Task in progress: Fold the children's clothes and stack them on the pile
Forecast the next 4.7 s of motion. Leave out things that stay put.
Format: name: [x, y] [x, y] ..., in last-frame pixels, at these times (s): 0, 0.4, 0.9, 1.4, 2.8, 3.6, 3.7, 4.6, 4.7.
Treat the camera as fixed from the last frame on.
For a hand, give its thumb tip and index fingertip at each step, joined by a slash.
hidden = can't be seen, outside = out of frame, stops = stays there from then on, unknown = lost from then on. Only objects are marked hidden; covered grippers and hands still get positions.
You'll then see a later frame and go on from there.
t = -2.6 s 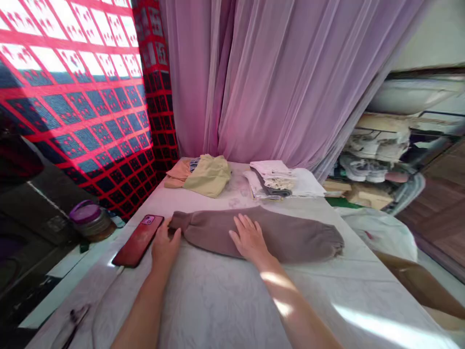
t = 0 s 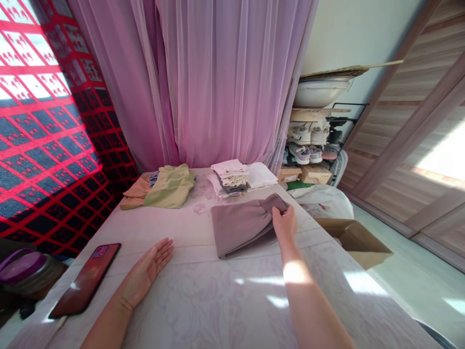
gray-brown sweatpants: [246, 226] [248, 229] [219, 220] [188, 225] [185, 224] [184, 225] [186, 225] stops
left hand: [158, 246]/[168, 240] [212, 232]/[211, 235] [193, 223]/[190, 219] [166, 257]/[160, 245] [160, 257]/[162, 252] [164, 255]/[164, 249] [163, 256]/[163, 245] [163, 261]/[171, 241] [163, 261]/[171, 240]
right hand: [275, 207]/[279, 205] [280, 215]/[290, 210] [255, 210]/[256, 203] [214, 217]/[210, 211] [189, 242]/[187, 239] [172, 245]/[166, 243] [173, 247]/[167, 245] [173, 206]/[171, 206] [168, 206]/[173, 211]

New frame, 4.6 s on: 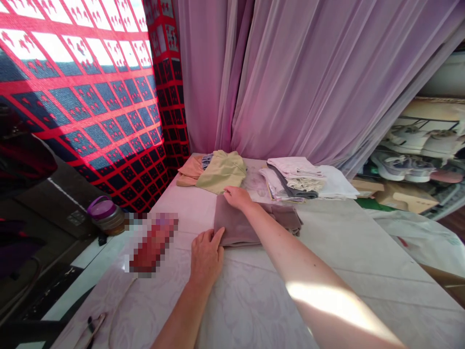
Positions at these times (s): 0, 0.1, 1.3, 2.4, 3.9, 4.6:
left hand: [215, 247]/[223, 229] [215, 247]/[223, 228] [225, 244]/[227, 242] [225, 244]/[226, 240] [225, 244]/[226, 238] unknown
right hand: [226, 193]/[223, 192] [221, 192]/[222, 197] [219, 208]/[218, 200] [246, 218]/[248, 207] [289, 206]/[289, 202] [292, 209]/[291, 207]

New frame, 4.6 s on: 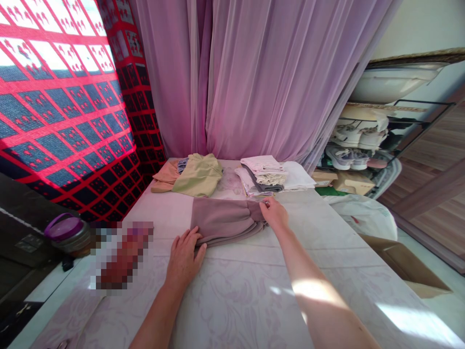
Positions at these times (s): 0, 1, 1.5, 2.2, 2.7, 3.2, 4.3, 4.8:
gray-brown sweatpants: [226, 219] [226, 220] [226, 220] [226, 220] [226, 220] [226, 220] [234, 199] [225, 175]
right hand: [262, 203]/[262, 201] [244, 218]/[241, 208] [245, 218]/[242, 208] [245, 218]/[242, 209] [246, 219]/[242, 209] [246, 219]/[242, 208] [225, 197]/[223, 196] [236, 158]/[237, 155]

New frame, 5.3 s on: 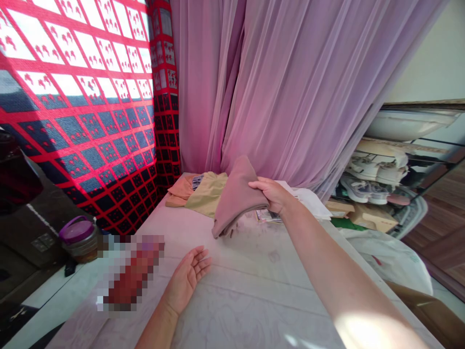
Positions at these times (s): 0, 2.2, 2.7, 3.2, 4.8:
gray-brown sweatpants: [237, 197] hidden [284, 183] [287, 177] [286, 177]
left hand: [193, 254]/[201, 249] [190, 258]/[197, 254] [246, 208]/[247, 213] [276, 172]/[273, 174] [276, 179]/[272, 176]

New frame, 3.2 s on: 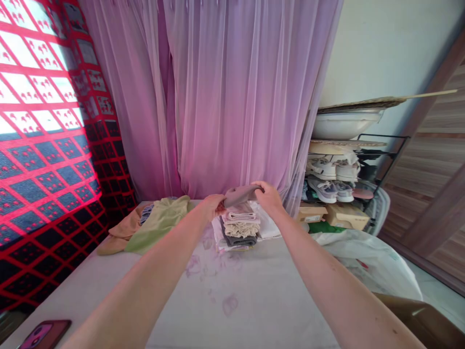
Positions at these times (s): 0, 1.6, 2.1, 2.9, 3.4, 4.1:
gray-brown sweatpants: [240, 196] [235, 198] [239, 212] stops
left hand: [226, 193]/[226, 195] [222, 202]/[220, 199] [220, 226]/[218, 221] [159, 290]/[169, 285] [159, 289]/[169, 286] [173, 259]/[175, 255]
right hand: [257, 191]/[250, 185] [255, 208]/[247, 202] [259, 234]/[249, 222] [229, 228]/[231, 218] [209, 288]/[204, 277] [214, 285]/[210, 282]

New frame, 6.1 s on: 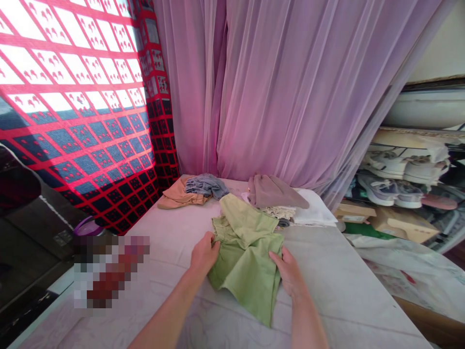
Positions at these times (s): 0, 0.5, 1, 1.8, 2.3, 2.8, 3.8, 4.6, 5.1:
light green shorts: [246, 255] [211, 277] [211, 278] [213, 261] [212, 258] [210, 265] [216, 277] [219, 274] [221, 278]
left hand: [215, 243]/[213, 244] [170, 252]/[167, 241] [183, 233]/[181, 231] [178, 253]/[173, 236] [176, 300]/[181, 273] [169, 294]/[173, 296] [183, 268]/[191, 263] [182, 268]/[192, 261] [188, 274]/[194, 260]
right hand: [269, 250]/[269, 244] [256, 254]/[254, 248] [231, 229]/[236, 226] [255, 254]/[257, 245] [242, 299]/[241, 273] [249, 317]/[239, 297] [267, 309]/[269, 285] [182, 328]/[181, 314] [175, 334]/[174, 335]

